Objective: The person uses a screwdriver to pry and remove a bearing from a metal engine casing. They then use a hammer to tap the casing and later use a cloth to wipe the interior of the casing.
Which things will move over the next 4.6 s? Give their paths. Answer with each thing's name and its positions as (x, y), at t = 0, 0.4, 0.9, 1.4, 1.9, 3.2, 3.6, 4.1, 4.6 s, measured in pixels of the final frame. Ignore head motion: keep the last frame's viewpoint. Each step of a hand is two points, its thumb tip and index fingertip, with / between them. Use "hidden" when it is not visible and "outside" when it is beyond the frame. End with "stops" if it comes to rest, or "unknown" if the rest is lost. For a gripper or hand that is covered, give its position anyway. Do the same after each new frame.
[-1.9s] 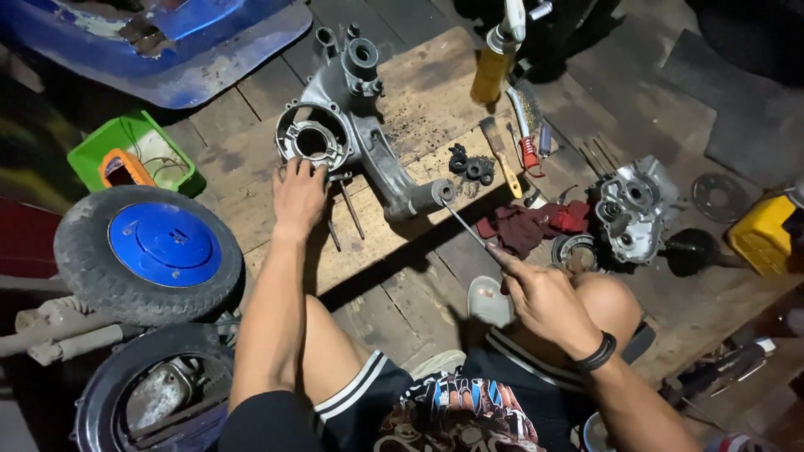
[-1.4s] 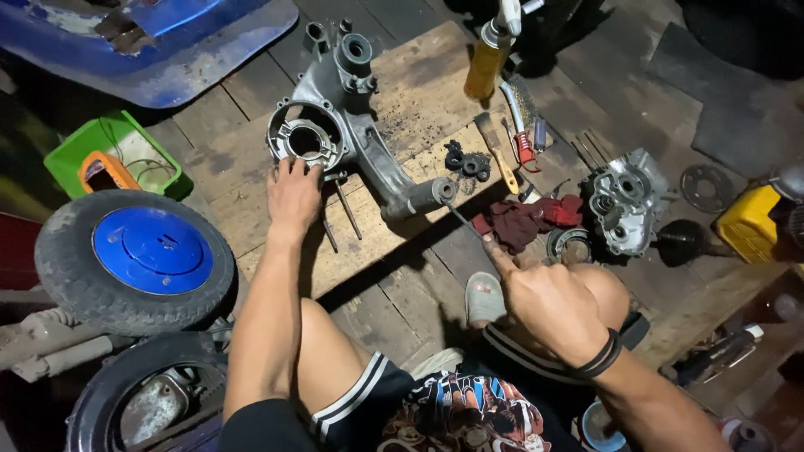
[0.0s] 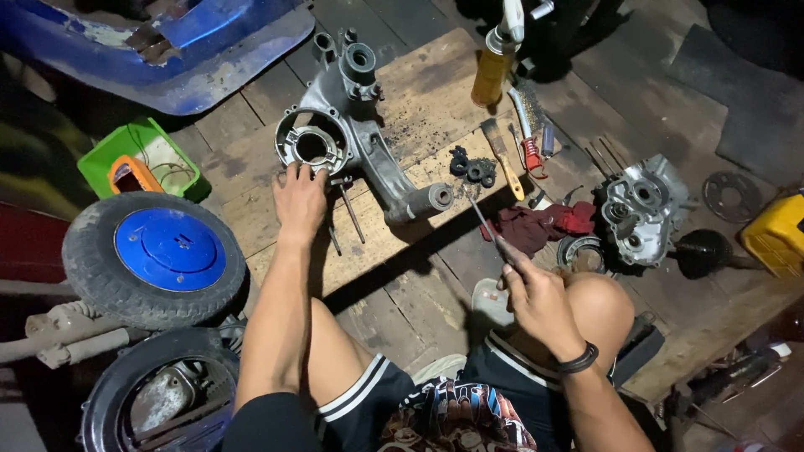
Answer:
long flat screwdriver: (492, 234) (472, 242) (483, 219) (484, 212) (482, 214) (477, 234) (475, 243) (470, 246) (469, 248)
right hand: (508, 271)/(494, 241) (494, 280)/(479, 254) (533, 255)/(509, 224) (548, 234)/(515, 219) (532, 249)/(506, 223) (535, 288)/(505, 255) (504, 297)/(486, 263) (486, 284)/(473, 256) (485, 281)/(472, 250)

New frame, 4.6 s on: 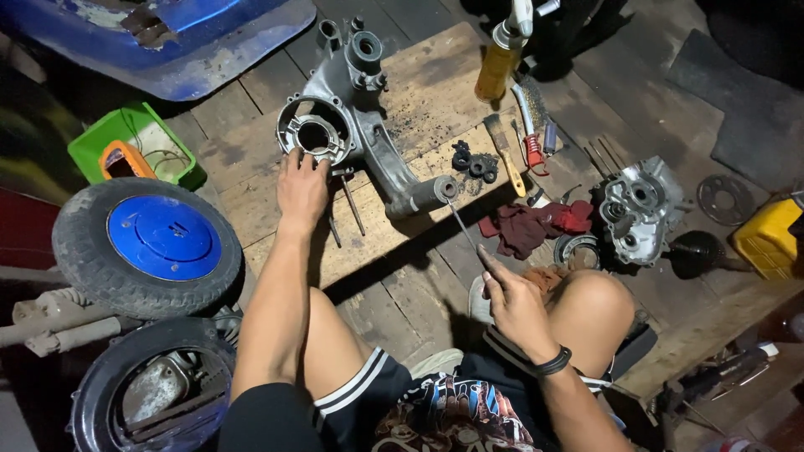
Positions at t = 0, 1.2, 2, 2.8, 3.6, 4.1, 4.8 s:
long flat screwdriver: (472, 241) (481, 228) (474, 209) (461, 228) (466, 231) (473, 219) (467, 224)
right hand: (487, 274)/(475, 243) (540, 274)/(502, 244) (517, 231)/(502, 222) (490, 278)/(471, 237) (480, 273)/(471, 235) (511, 270)/(488, 235) (472, 257)/(470, 224)

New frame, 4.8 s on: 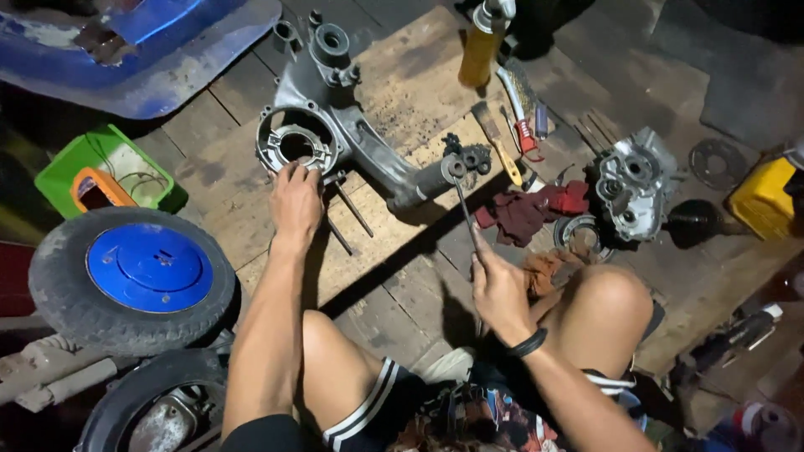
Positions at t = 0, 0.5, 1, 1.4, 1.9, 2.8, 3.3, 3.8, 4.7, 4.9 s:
long flat screwdriver: (471, 226) (460, 225) (478, 212) (472, 217) (460, 218) (486, 226) (479, 221) (468, 215) (472, 216) (466, 209)
right hand: (481, 260)/(475, 226) (457, 255)/(452, 256) (489, 234)/(480, 217) (481, 236)/(474, 225) (464, 239)/(457, 244) (506, 260)/(502, 256) (491, 248)/(492, 262) (489, 255)/(470, 223) (490, 257)/(475, 220) (482, 252)/(473, 220)

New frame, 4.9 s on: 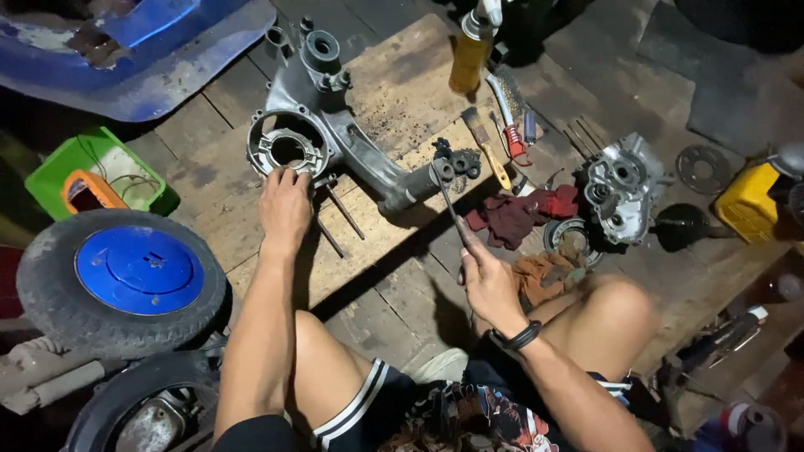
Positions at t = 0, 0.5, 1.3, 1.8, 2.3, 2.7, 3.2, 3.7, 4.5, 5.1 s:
long flat screwdriver: (454, 212) (460, 213) (469, 206) (469, 217) (482, 229) (471, 227) (472, 229) (460, 231) stops
right hand: (469, 254)/(461, 223) (482, 244)/(466, 212) (495, 246)/(479, 215) (485, 254)/(475, 224) (502, 271)/(494, 245) (488, 263)/(482, 245) (487, 262)/(482, 239) (469, 257)/(463, 265) (464, 252)/(459, 267) (471, 247)/(466, 265)

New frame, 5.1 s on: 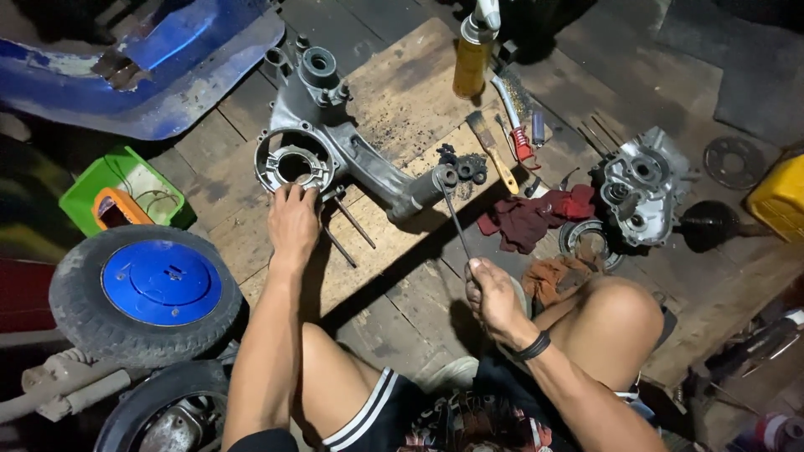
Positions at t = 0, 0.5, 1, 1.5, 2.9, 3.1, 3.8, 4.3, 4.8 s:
long flat screwdriver: (462, 237) (459, 238) (469, 239) (483, 241) (457, 205) (461, 209) (458, 214) stops
grey metal engine casing with long arm: (339, 151) (338, 150) (340, 153) (338, 153) (329, 134) stops
left hand: (321, 208)/(314, 196) (320, 209)/(313, 198) (320, 208)/(315, 196) (319, 209)/(313, 196) (309, 190)/(301, 178) (308, 190)/(301, 176) (322, 180)/(266, 128) (320, 182)/(268, 135) (320, 181)/(272, 138)
right hand: (473, 258)/(469, 276) (468, 260)/(461, 279) (472, 264)/(465, 276) (497, 274)/(488, 259) (471, 228)/(462, 220) (473, 235)/(467, 225) (469, 242)/(464, 223) stops

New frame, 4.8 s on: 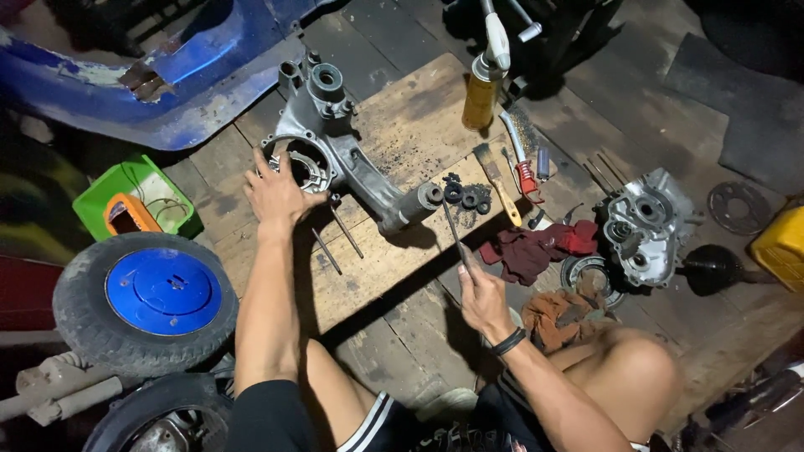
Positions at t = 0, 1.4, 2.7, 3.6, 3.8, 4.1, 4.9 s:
long flat screwdriver: (457, 242) (487, 229) (452, 222) stops
left hand: (328, 200)/(285, 156) (330, 202)/(288, 156) (388, 193)/(381, 186) (606, 264)/(630, 244) (606, 262)/(602, 244) (590, 239)/(576, 237) (596, 256)/(608, 239)
right hand: (464, 271)/(462, 254) (483, 257)/(486, 239) (525, 171)/(531, 154) (803, 447)/outside outside outside (719, 416)/(713, 420)

